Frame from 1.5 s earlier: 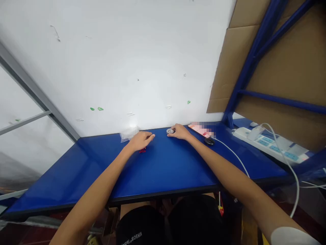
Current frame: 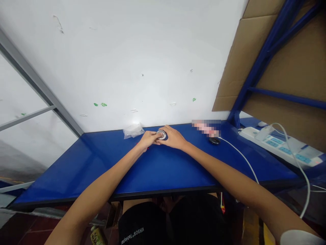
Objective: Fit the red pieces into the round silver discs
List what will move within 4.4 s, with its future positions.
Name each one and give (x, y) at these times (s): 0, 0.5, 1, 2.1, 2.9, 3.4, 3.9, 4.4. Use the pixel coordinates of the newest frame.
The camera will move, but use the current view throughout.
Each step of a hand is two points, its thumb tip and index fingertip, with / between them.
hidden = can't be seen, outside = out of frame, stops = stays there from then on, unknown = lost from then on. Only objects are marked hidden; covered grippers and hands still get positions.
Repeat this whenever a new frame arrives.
round silver disc spool: (162, 135) (163, 133) (162, 129) stops
left hand: (165, 134)/(162, 138) (163, 130)/(163, 136) (160, 132)/(162, 127) (159, 133)/(162, 126) (156, 129)/(157, 125) stops
right hand: (158, 140)/(158, 132) (158, 139)/(158, 132) (165, 130)/(163, 128) (167, 129)/(163, 128) (167, 128)/(165, 127) stops

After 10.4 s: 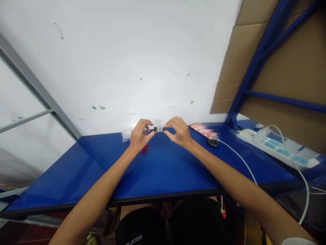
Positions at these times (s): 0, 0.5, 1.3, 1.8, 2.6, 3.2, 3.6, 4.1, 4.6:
left hand: (157, 130)/(153, 126) (156, 131)/(156, 126) (155, 133)/(156, 133) (155, 132)/(154, 136) (156, 133)/(157, 131) (161, 135)/(163, 136) (160, 133)/(161, 137) (161, 133)/(160, 137) (162, 138)/(161, 134)

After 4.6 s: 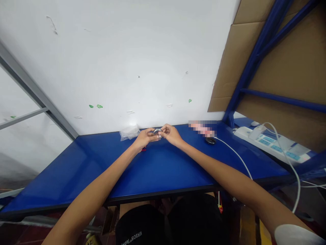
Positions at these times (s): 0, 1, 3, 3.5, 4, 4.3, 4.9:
round silver disc spool: (157, 132) hidden (178, 122) (167, 123) (165, 125) (168, 128) (167, 130)
right hand: (157, 132)/(161, 132) (159, 129)/(157, 128) (182, 114)/(177, 119) (169, 120)/(164, 118) (167, 126)/(164, 119) (168, 129)/(166, 126) (168, 128)/(167, 128)

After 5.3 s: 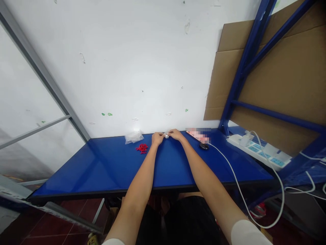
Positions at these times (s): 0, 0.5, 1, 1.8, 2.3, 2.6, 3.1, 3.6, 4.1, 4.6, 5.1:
left hand: (165, 135)/(165, 135) (162, 134)/(164, 135) (161, 134)/(163, 134) (161, 133)/(163, 133) (161, 133)/(162, 133) (161, 133)/(163, 134) (161, 133)/(163, 134) (161, 133)/(163, 134) (155, 131)/(157, 132) (146, 145)/(146, 145) (144, 137)/(144, 139)

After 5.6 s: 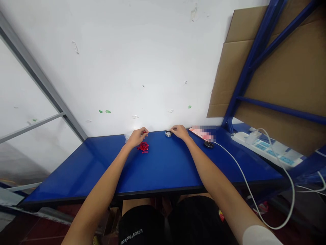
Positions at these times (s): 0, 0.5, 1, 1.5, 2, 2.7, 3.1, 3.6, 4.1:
small red bead: (146, 133) (147, 133) (151, 133) (150, 132) (151, 134) (153, 134) (153, 133) (153, 134) (149, 132)
left hand: (147, 134)/(148, 134) (147, 134)/(149, 134) (153, 132)/(153, 132) (150, 132)/(151, 133) (153, 135)/(151, 139) (154, 136)/(154, 137) (154, 135)/(154, 135) (155, 135)/(154, 135) (150, 133)/(150, 134)
right hand: (170, 129)/(170, 130) (172, 127)/(171, 128) (153, 129)/(152, 133) (152, 134)/(148, 134) (154, 134)/(152, 134) (155, 133)/(154, 134) (154, 135)/(154, 134) (155, 138)/(154, 139) (168, 125)/(168, 126)

